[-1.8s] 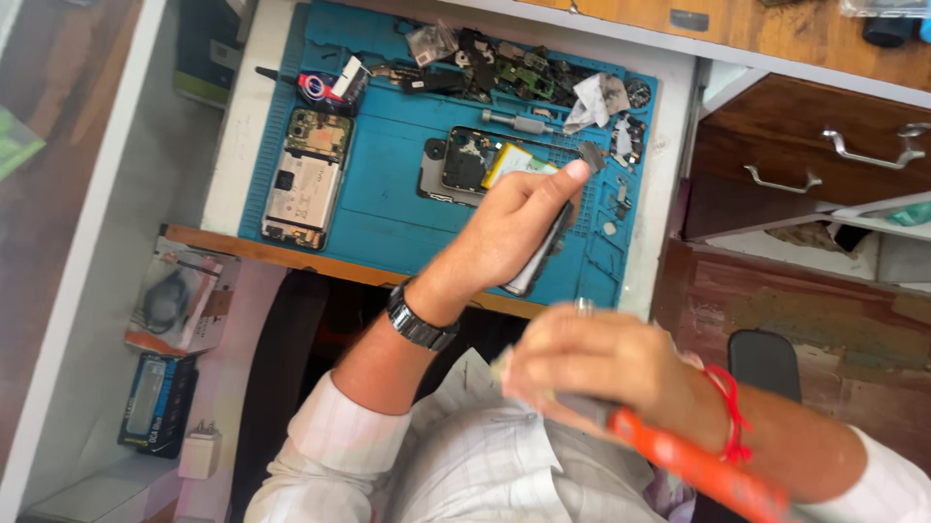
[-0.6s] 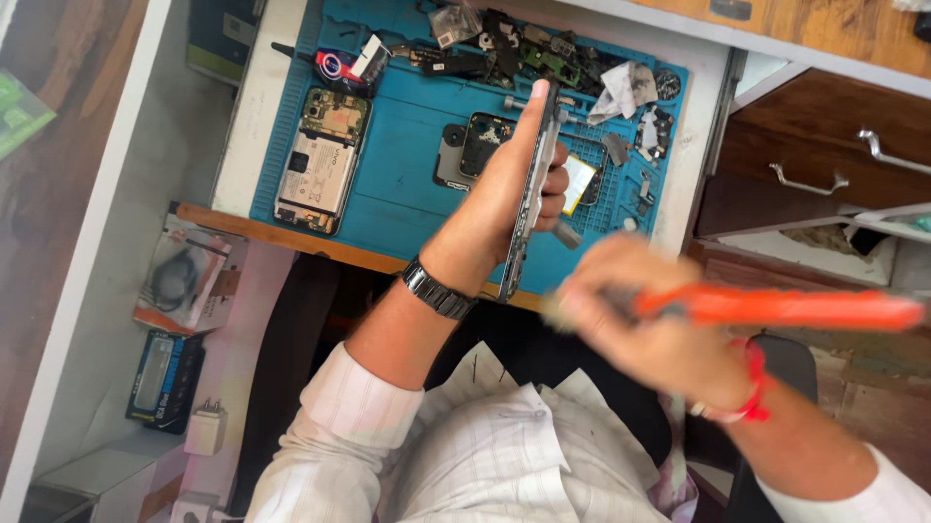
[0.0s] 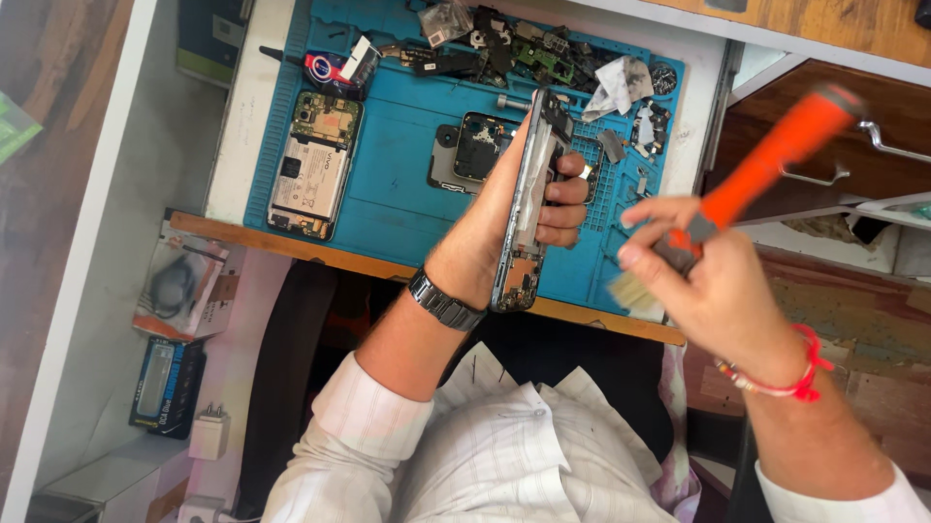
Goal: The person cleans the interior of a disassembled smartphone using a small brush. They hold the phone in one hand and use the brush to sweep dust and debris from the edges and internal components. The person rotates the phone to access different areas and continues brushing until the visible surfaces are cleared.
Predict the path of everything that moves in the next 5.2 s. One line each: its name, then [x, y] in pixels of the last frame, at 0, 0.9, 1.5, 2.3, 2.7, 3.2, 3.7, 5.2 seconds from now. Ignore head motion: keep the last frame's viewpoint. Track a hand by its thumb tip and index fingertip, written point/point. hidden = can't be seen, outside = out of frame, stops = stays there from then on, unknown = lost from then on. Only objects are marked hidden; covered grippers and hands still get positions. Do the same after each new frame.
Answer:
disassembled smartphone frame: [532, 200] [535, 217] [546, 226] [545, 229] [543, 229] [543, 230] [546, 230] [534, 234]
orange-handled brush: [735, 196] [695, 121] stops
small gray metal pry pick: [726, 4] hidden hidden [526, 267] [523, 269] [525, 253] [533, 232] hidden
left hand: [527, 104]/[556, 170] [520, 152]/[536, 102] [498, 135]/[557, 121] [496, 132]/[555, 125] [500, 135]/[555, 132] [503, 131]/[558, 132] [484, 126]/[555, 128] [492, 132]/[563, 141]
right hand: [627, 257]/[634, 224] [728, 42]/[728, 18] [538, 259]/[525, 246] [537, 263]/[533, 252] [532, 266]/[532, 254] [530, 257]/[532, 247] [542, 233]/[540, 224] [520, 218]/[522, 206]

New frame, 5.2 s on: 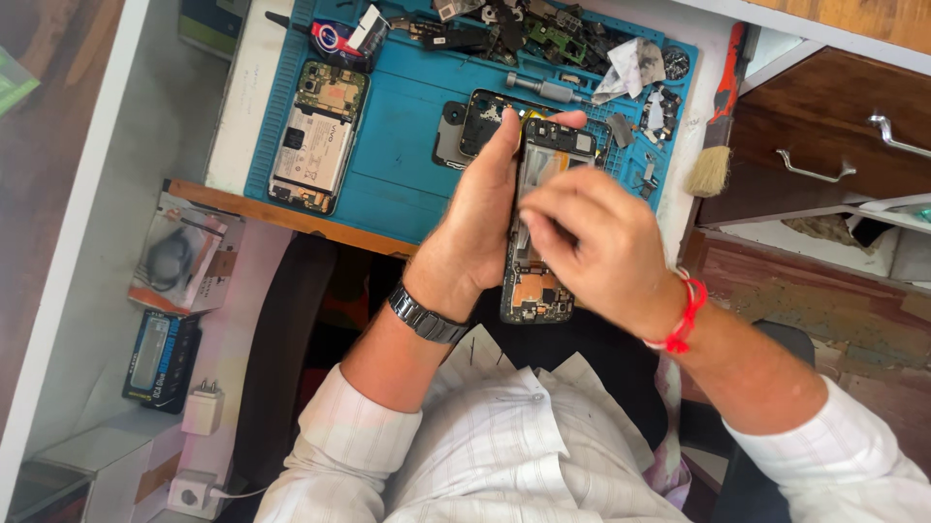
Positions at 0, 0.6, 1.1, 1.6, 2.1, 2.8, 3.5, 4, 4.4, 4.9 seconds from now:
disassembled smartphone frame: [544, 218] [524, 211] [523, 213] [515, 201] [500, 185] [485, 168] [512, 190] [517, 193] [515, 178] [504, 178]
small gray metal pry pick: hidden [557, 139] [540, 122] [522, 156] [506, 251] [538, 236] [583, 214] [539, 138] [528, 177] [567, 198]
left hand: [506, 110]/[579, 123] [509, 106]/[560, 128] [501, 106]/[536, 121] [488, 91]/[521, 109] [468, 74]/[504, 102] [433, 73]/[481, 82] [490, 124]/[519, 157] [493, 123]/[536, 151] [499, 107]/[524, 147] [472, 78]/[515, 149]
right hand: [532, 200]/[535, 187] [563, 146]/[560, 138] [547, 125]/[542, 120] [529, 161]/[532, 151] [512, 250]/[513, 236] [534, 283]/[532, 261] [566, 221]/[569, 184] [548, 145]/[545, 128] [540, 180]/[542, 164] [570, 212]/[565, 176]

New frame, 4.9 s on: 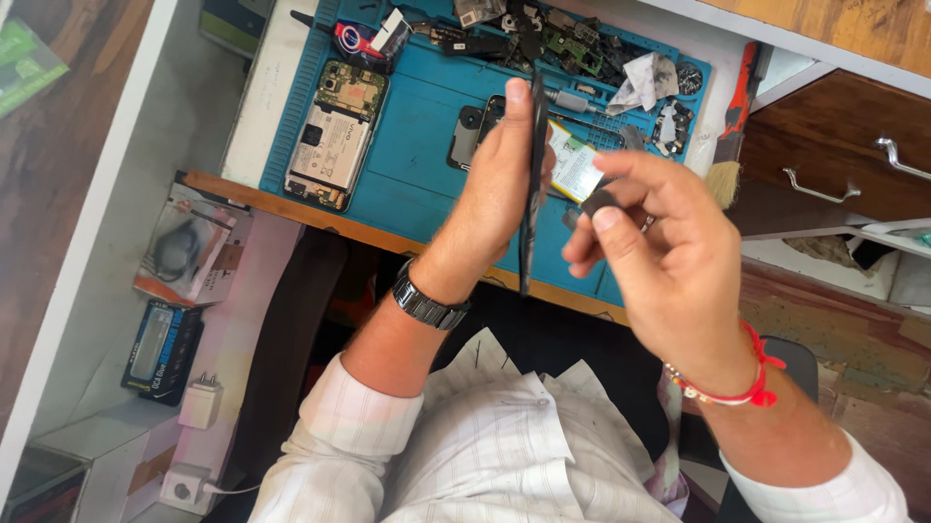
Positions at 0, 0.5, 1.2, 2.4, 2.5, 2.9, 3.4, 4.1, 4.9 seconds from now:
disassembled smartphone frame: [532, 185] [531, 175] [524, 173] [525, 167] [525, 167] [528, 164] [539, 168] stops
small gray metal pry pick: [599, 205] [587, 240] [572, 280] [528, 262] [528, 251] [533, 246] [545, 246] [547, 258] [552, 228]
left hand: [509, 87]/[544, 157] [504, 88]/[534, 158] [501, 90]/[529, 157] [508, 92]/[535, 157] [508, 90]/[529, 159] [510, 87]/[539, 156] [521, 91]/[564, 134] stops
right hand: [602, 219]/[598, 183] [547, 373]/[550, 370] [578, 289]/[565, 277] [536, 259]/[537, 244] [535, 257]/[537, 242] [542, 254]/[543, 239] [551, 255]/[554, 241] [552, 258]/[555, 244] [554, 233]/[560, 222]

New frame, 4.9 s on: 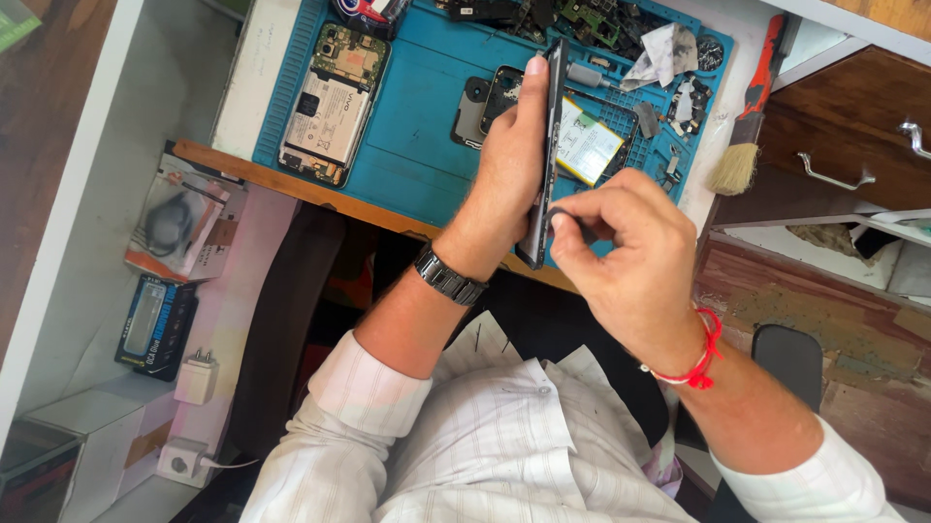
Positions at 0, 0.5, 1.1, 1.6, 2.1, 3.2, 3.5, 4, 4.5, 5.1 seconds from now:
disassembled smartphone frame: [548, 153] [557, 159] [558, 164] [555, 169] [554, 166] [549, 166] [547, 167] [545, 167] [491, 180] [465, 177]
small gray metal pry pick: [557, 215] [565, 204] [565, 199] [559, 210] [563, 202] [558, 200] [554, 202] [552, 203] [550, 341] hidden
left hand: [532, 67]/[577, 120] [540, 69]/[583, 122] [543, 69]/[579, 125] [539, 73]/[575, 130] [538, 71]/[570, 130] [534, 74]/[565, 133] [532, 73]/[565, 132] [529, 73]/[561, 130] [508, 110]/[524, 150] [461, 112]/[491, 144]
right hand: [559, 220]/[565, 208] [567, 210]/[572, 197] [569, 205]/[573, 194] [565, 205]/[569, 190] [565, 203]/[570, 192] [562, 204]/[568, 192] [559, 209]/[564, 196] [557, 213]/[561, 203] [557, 347]/[541, 328] [615, 436]/[625, 422]

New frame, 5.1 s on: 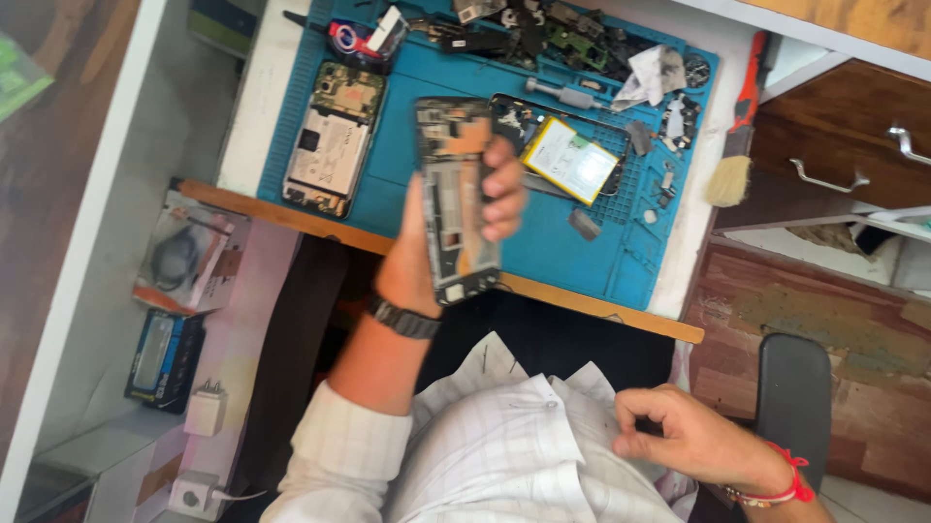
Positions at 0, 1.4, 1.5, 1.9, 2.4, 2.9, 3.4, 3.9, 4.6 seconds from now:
disassembled smartphone frame: [458, 200] [520, 192] [529, 196] [552, 205] [530, 191] [571, 189] [661, 154] [645, 187] [568, 195]
orange-handled brush: hidden [762, 153] [791, 166] [739, 313] [627, 389] [754, 136] [754, 136] [754, 136] [742, 153]
left hand: [451, 138]/[482, 167] [508, 107]/[531, 159] [521, 110]/[541, 162] [558, 110]/[583, 167] [522, 104]/[550, 162] [539, 157]/[549, 153] [572, 344]/[577, 300] [570, 219]/[509, 100] [476, 108]/[562, 64]
right hand: [620, 450]/[630, 436] [745, 187]/[764, 169] [750, 211]/[762, 193] [603, 285]/[604, 273] [570, 387]/[578, 379] [724, 166]/[758, 137] [703, 244]/[682, 199] [705, 285]/[675, 231] [718, 188]/[762, 160]

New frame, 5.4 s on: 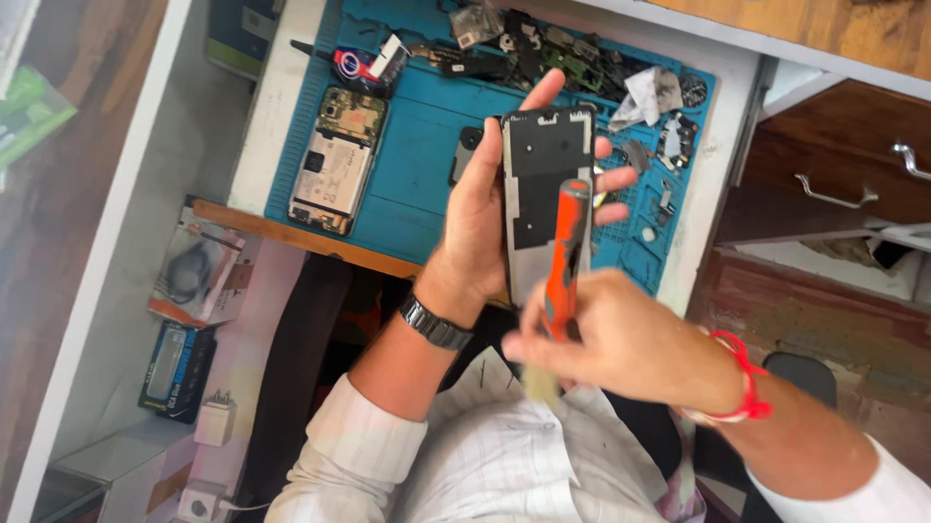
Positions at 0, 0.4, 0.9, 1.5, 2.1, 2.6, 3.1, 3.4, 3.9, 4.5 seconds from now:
disassembled smartphone frame: [548, 208] [555, 212] [560, 213] [567, 243] [563, 237] [548, 227] [511, 210] [529, 222] [633, 216] [639, 236]
orange-handled brush: [560, 291] [579, 306] [623, 349] [682, 330] [766, 294] [724, 400] [709, 217] [722, 125] stops
left hand: [482, 120]/[555, 74] [487, 116]/[562, 76] [520, 110]/[596, 88] [533, 126]/[623, 130] [534, 134]/[617, 119] [508, 118]/[597, 103] [461, 107]/[543, 85] [468, 121]/[541, 100] [561, 183]/[518, 88] [615, 237]/[571, 105]
right hand: [524, 290]/[526, 283] [545, 317]/[543, 308] [565, 348]/[557, 322] [606, 267]/[604, 235] [609, 290]/[614, 280] [595, 348]/[576, 313] [666, 260]/[669, 273] [715, 170]/[745, 145] [654, 303]/[677, 222] [642, 330]/[683, 219]

